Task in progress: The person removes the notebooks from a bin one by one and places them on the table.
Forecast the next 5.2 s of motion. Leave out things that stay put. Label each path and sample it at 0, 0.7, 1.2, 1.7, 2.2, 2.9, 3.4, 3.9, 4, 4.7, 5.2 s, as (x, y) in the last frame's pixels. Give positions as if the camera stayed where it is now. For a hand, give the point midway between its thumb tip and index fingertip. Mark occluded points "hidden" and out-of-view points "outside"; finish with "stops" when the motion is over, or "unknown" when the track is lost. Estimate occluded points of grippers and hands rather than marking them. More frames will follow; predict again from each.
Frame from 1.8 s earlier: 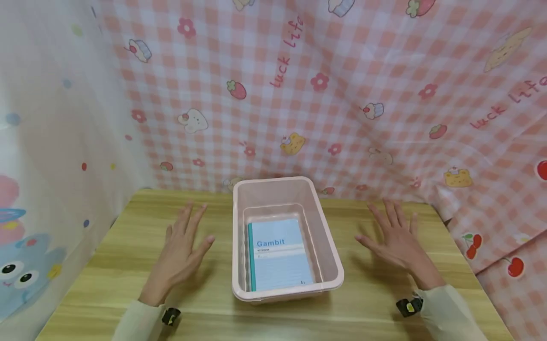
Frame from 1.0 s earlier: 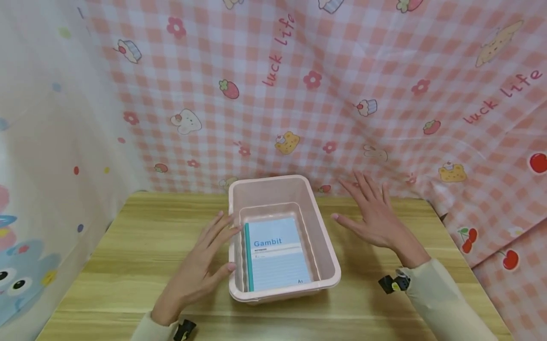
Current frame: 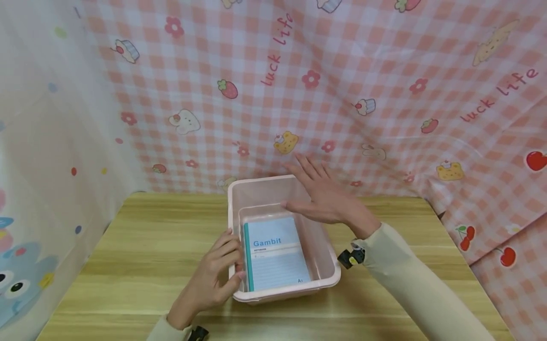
light blue Gambit notebook with teal spine: (274, 251) (274, 251) (274, 251) (274, 251) (274, 250) (275, 250) (277, 248) (280, 242) (279, 240) (277, 218) (287, 195)
right hand: (282, 182) (248, 202) (241, 215) (243, 222) (245, 228) (245, 225) (246, 225) (246, 211) (245, 210) (250, 185) (262, 159)

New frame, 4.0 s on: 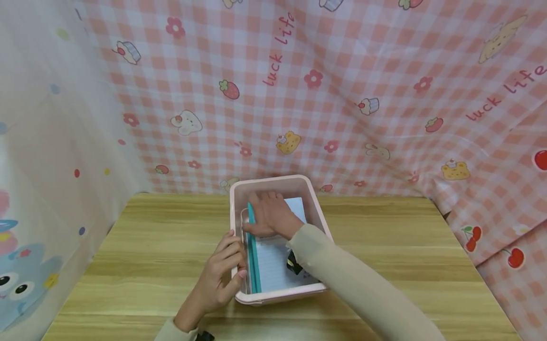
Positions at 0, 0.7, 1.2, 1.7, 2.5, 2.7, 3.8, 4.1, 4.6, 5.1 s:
light blue Gambit notebook with teal spine: (282, 242) (279, 219) (289, 197) (324, 188) (367, 202) (367, 210) (355, 235) stops
right hand: (248, 211) (252, 186) (264, 160) (298, 138) (340, 159) (339, 169) (320, 200) (320, 206) (320, 204) (315, 197)

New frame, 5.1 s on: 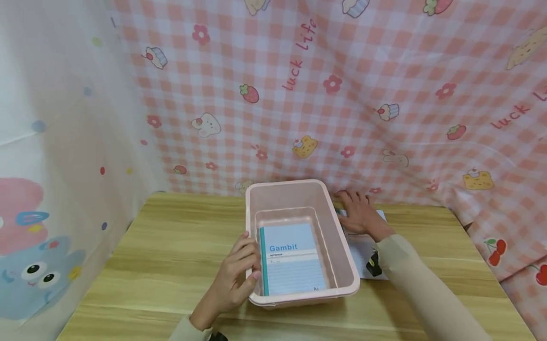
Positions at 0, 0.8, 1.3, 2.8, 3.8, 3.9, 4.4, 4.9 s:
right hand: (329, 202) (333, 188) (328, 174) (260, 198) (258, 223) (258, 224) (262, 230) (262, 232)

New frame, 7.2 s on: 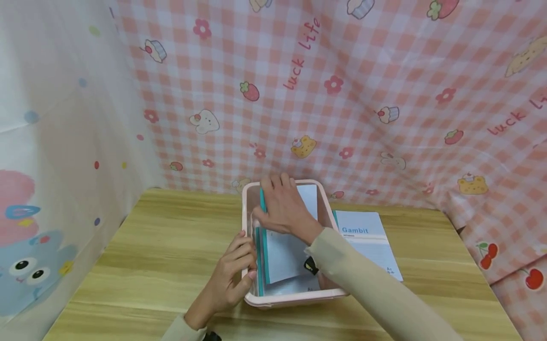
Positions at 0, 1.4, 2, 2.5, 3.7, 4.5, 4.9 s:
light blue Gambit notebook with teal spine: (291, 233) (372, 190) (409, 214) (427, 237) (420, 251) stops
right hand: (264, 199) (338, 147) (371, 172) (388, 197) (377, 213) (375, 216) (368, 207)

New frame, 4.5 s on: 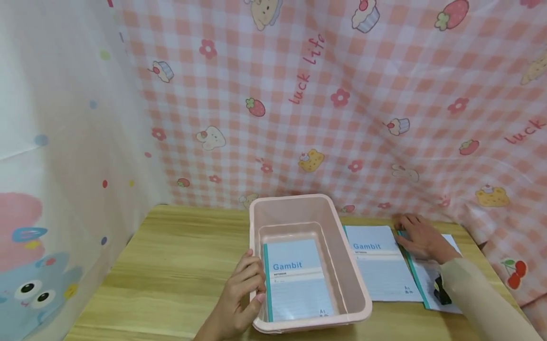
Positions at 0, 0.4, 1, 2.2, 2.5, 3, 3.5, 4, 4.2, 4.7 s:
right hand: (388, 229) (380, 220) (360, 209) (276, 206) (265, 218) (263, 234) (265, 244) stops

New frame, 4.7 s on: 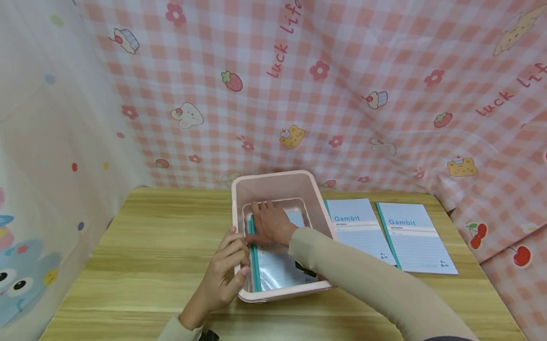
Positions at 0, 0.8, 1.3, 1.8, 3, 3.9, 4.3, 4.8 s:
light blue Gambit notebook with teal spine: (280, 249) (283, 246) (287, 241) (283, 233) (334, 186) (393, 236) (394, 278) (385, 315)
right hand: (250, 222) (251, 222) (255, 212) (251, 201) (302, 135) (360, 189) (357, 231) (339, 263)

